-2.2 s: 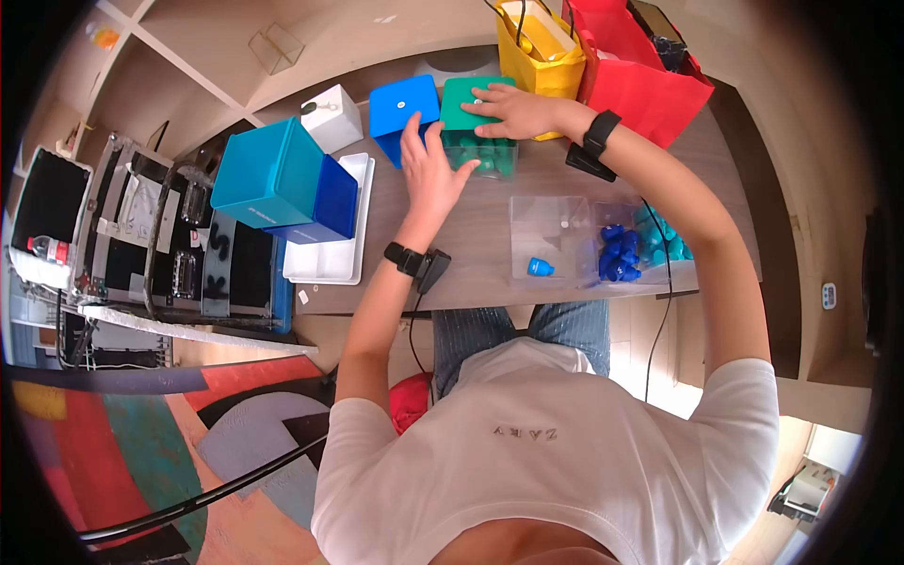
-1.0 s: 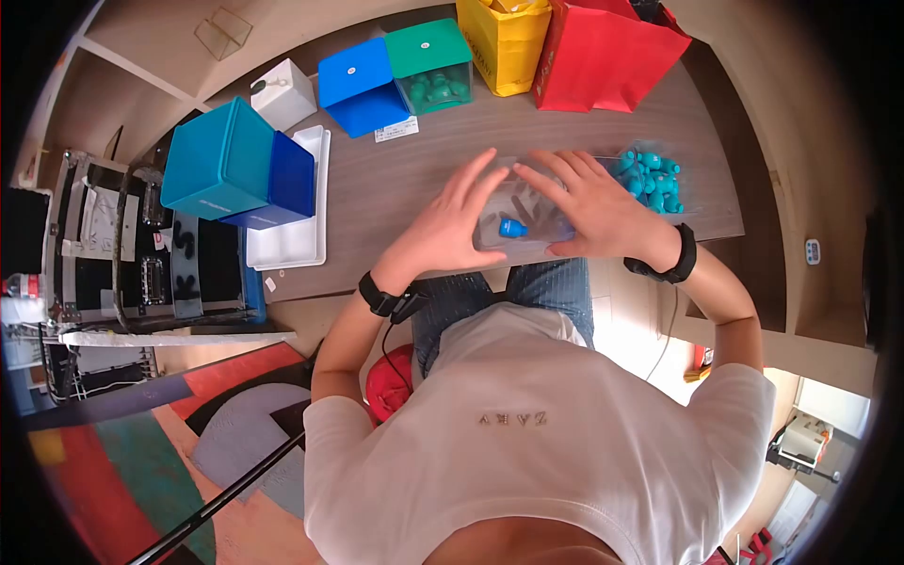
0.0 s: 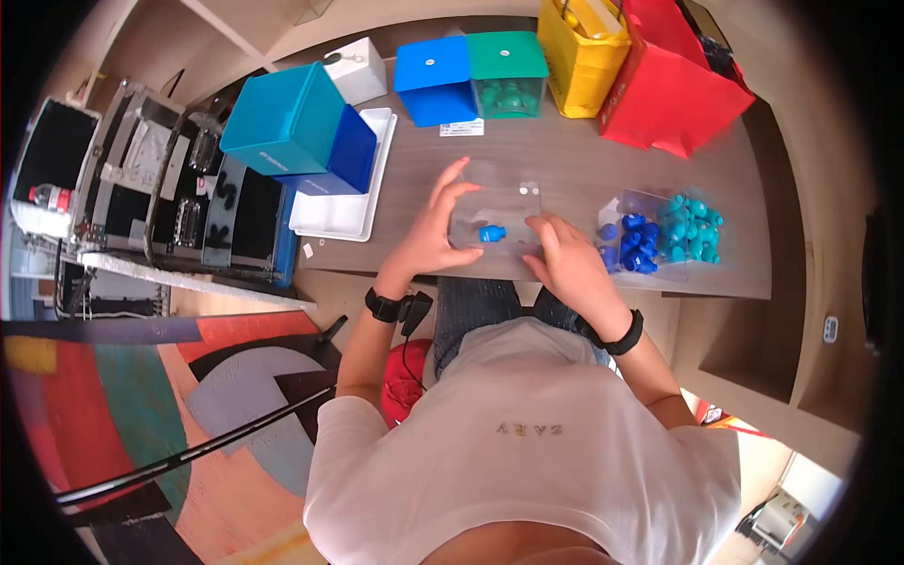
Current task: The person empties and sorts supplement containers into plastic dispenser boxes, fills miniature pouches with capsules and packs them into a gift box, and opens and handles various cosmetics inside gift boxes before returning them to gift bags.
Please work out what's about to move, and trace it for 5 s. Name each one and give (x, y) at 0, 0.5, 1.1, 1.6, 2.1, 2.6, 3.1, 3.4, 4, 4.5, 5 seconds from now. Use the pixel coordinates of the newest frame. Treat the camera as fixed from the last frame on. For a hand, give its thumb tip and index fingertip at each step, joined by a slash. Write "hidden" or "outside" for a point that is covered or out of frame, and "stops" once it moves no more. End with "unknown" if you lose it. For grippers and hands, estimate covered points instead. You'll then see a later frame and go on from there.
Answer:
clear drawer with one light blue capsule: (496, 209) (497, 206) (445, 139) (438, 123) (439, 115) (456, 103) (446, 99) stops
clear drawer of dark blue capsules: (633, 236) (633, 236) (633, 236) (633, 236) (633, 236) (633, 236) (645, 224) (642, 218) (585, 211) (584, 213) (607, 198)
teal dispenser box shell: (282, 120) (282, 120) (282, 120) (282, 120) (282, 120) (282, 120) (282, 120) (282, 120) (285, 117) (397, 106) (470, 157)
light blue dispenser box shell: (435, 81) (435, 81) (435, 81) (435, 81) (435, 81) (431, 61) (439, 65) stops
left hand: (478, 250)/(480, 187) (482, 250)/(479, 193) (438, 186)/(432, 164) (433, 162)/(420, 147) (432, 150)/(418, 113) (461, 138)/(450, 58) (447, 92)/(448, 60) (446, 93)/(450, 63) (318, 144)/(280, 132) (393, 169)/(390, 179) (456, 211)/(454, 217)
right hand: (533, 258)/(533, 220) (529, 257)/(532, 219) (485, 179)/(491, 162) (476, 151)/(480, 135) (474, 140)/(475, 124) (497, 194)/(501, 131) (651, 215)/(677, 186) (588, 249)/(615, 212) (549, 253)/(560, 203) (550, 251)/(561, 203) (581, 233)/(594, 186)

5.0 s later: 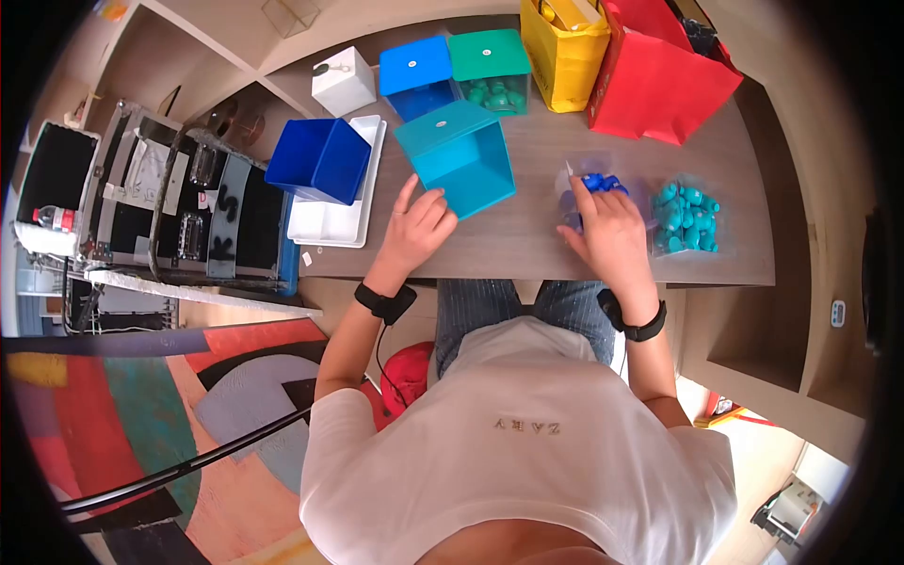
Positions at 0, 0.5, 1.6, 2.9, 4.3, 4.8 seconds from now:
clear drawer of teal capsules: (685, 218) (685, 218) (698, 252) (526, 207) (489, 220) (467, 201)
clear drawer of dark blue capsules: (596, 191) (611, 171) stops
teal dispenser box shell: (458, 158) (474, 164) (473, 171) (443, 176) (453, 195) (438, 172)
left hand: (445, 213)/(442, 219) (478, 239)/(480, 237) (494, 218)/(448, 166) (464, 226)/(414, 184) (478, 232)/(423, 182) (434, 211)/(422, 132)
right hand: (570, 228)/(579, 179) (643, 217)/(707, 186) (704, 307)/(745, 253) (535, 249)/(556, 200) (494, 233)/(512, 155) (568, 257)/(583, 203)

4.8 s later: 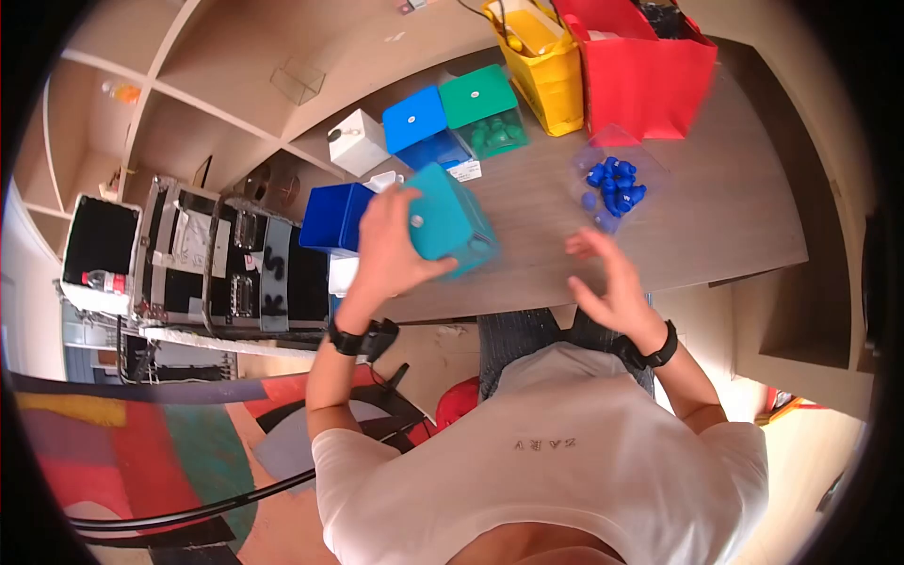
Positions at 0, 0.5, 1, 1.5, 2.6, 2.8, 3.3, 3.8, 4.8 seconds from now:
clear drawer of teal capsules: (476, 243) (405, 117) (405, 117) (396, 117) stops
clear drawer of dark blue capsules: (616, 184) (616, 184) (616, 183) (618, 181) (615, 183) (615, 183) (621, 215) (588, 245) (549, 250)
teal dispenser box shell: (446, 220) (395, 99) (396, 100) (387, 99) stops
dark blue dispenser box shell: (335, 218) (335, 218) (335, 218) (347, 225) (488, 204) (490, 207) (497, 206) (516, 195) (533, 203)
left hand: (446, 258)/(421, 189) (392, 115)/(369, 65) (390, 119)/(371, 76) (361, 233)/(344, 221) (520, 255)/(520, 233) (530, 272)/(535, 253) (485, 215)/(473, 179) (515, 215)/(483, 190) (538, 235)/(497, 197)
right hand: (574, 282)/(576, 228) (654, 225)/(690, 191) (630, 227)/(666, 179) (620, 233)/(649, 181) (611, 236)/(657, 179) (604, 234)/(655, 175) (616, 255)/(664, 198) (595, 294)/(627, 229) (532, 259)/(572, 182)

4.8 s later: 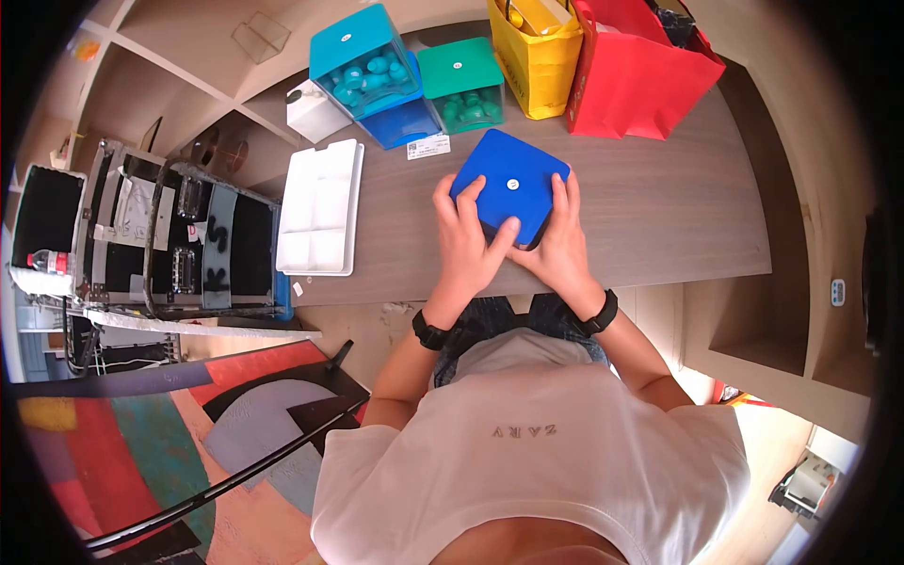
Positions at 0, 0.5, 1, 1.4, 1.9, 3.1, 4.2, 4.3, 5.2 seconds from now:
clear drawer of dark blue capsules: (520, 237) (510, 267) (481, 206) (462, 75) (451, 66) stops
dark blue dispenser box shell: (511, 188) (505, 219) (478, 138) (453, 34) (446, 37) (441, 41) (450, 39) stops
left hand: (515, 223)/(476, 178) (485, 267)/(484, 196) (462, 203)/(414, 140) (443, 81)/(401, 47) (427, 74)/(377, 53) (320, 95)/(343, 86) (287, 70)/(312, 50) (286, 66)/(311, 47) (298, 64)/(305, 42)
right hand: (504, 247)/(558, 172) (539, 262)/(559, 177) (499, 205)/(529, 86) (465, 71)/outside (456, 63)/(495, 12) (479, 41)/(488, 33) (503, 124)/(504, 108) (504, 123)/(505, 110) (498, 133)/(505, 102)

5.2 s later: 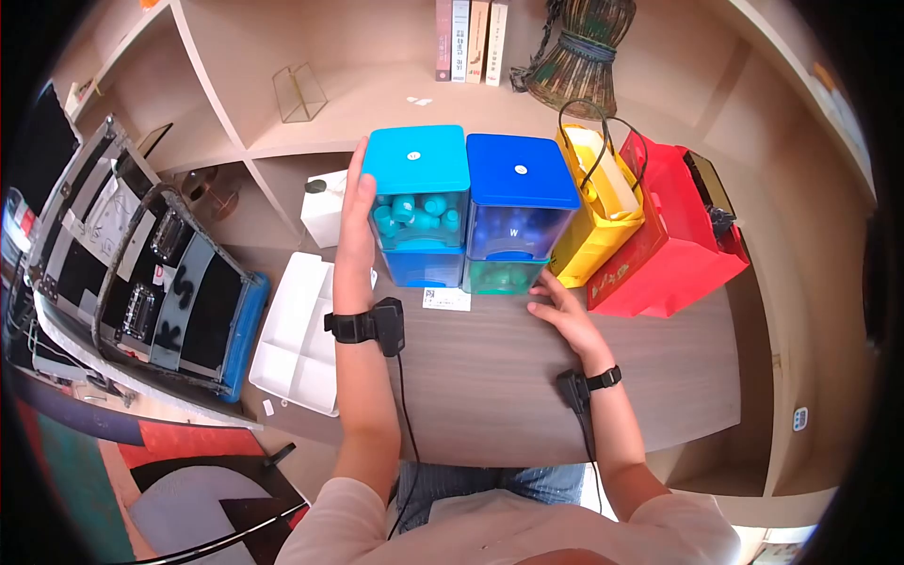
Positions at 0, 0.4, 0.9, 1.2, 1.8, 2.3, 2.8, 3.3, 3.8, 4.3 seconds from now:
clear drawer of dark blue capsules: (516, 230) (516, 230) (516, 230) (516, 230) (516, 230) (516, 230) (516, 230) (503, 214) (507, 225) (517, 237)
dark blue dispenser box shell: (520, 194) (520, 194) (520, 194) (520, 194) (520, 194) (520, 194) (520, 194) (505, 192) (512, 201) (522, 213)
left hand: (359, 169)/(367, 138) (372, 161)/(369, 137) (350, 166)/(351, 159) (342, 168)/(372, 152) (341, 179)/(379, 160) (344, 175)/(379, 160) (355, 165)/(396, 161) (334, 175)/(367, 160) (334, 178)/(353, 158) (333, 175)/(352, 160)
right hand: (529, 306)/(538, 269) (528, 307)/(537, 268) (548, 286)/(540, 277) (562, 281)/(554, 288) (559, 281)/(554, 290) (537, 301)/(550, 252) (518, 300)/(548, 241) (500, 246)/(533, 212) (511, 244)/(542, 202) (518, 240)/(554, 204)

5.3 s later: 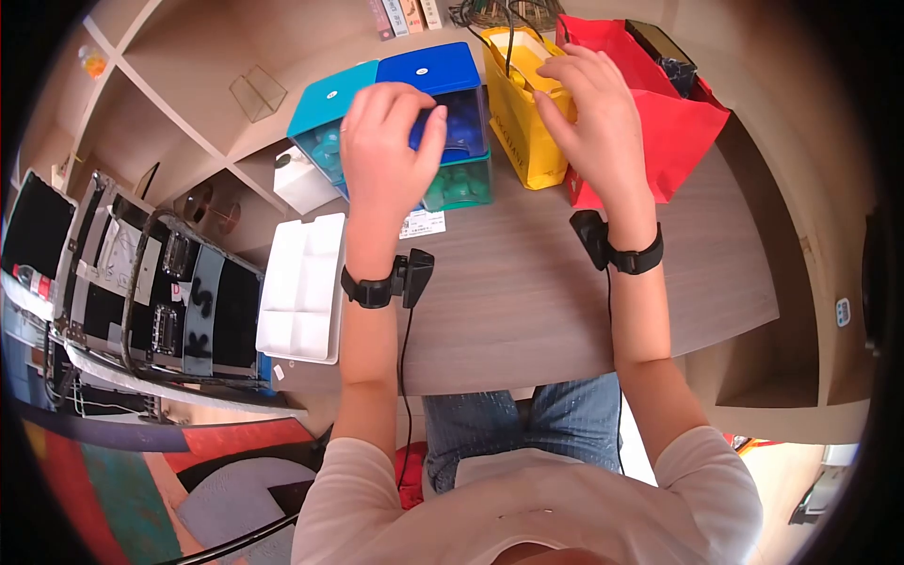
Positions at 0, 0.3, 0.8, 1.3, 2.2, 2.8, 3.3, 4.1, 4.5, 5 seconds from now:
yellow gift bag: (527, 105) (527, 105) (525, 99) (539, 93) (553, 98) (552, 91) (549, 95) (549, 99) (550, 104) (538, 107)
left hand: (435, 109)/(425, 101) (411, 102)/(396, 79) (464, 116)/(458, 105) (543, 183)/(549, 142) (553, 172)/(559, 134) (548, 181)/(570, 158) (549, 185)/(583, 165) (563, 199)/(593, 176) (579, 210)/(596, 176) (572, 208)/(588, 184)
right hand: (545, 94)/(550, 67) (524, 111)/(528, 78) (549, 135)/(557, 126) (561, 128)/(574, 102) (581, 97)/(613, 67) (583, 85)/(620, 57) (579, 91)/(617, 76) (565, 106)/(610, 92) (559, 106)/(604, 90) (557, 108)/(600, 85)

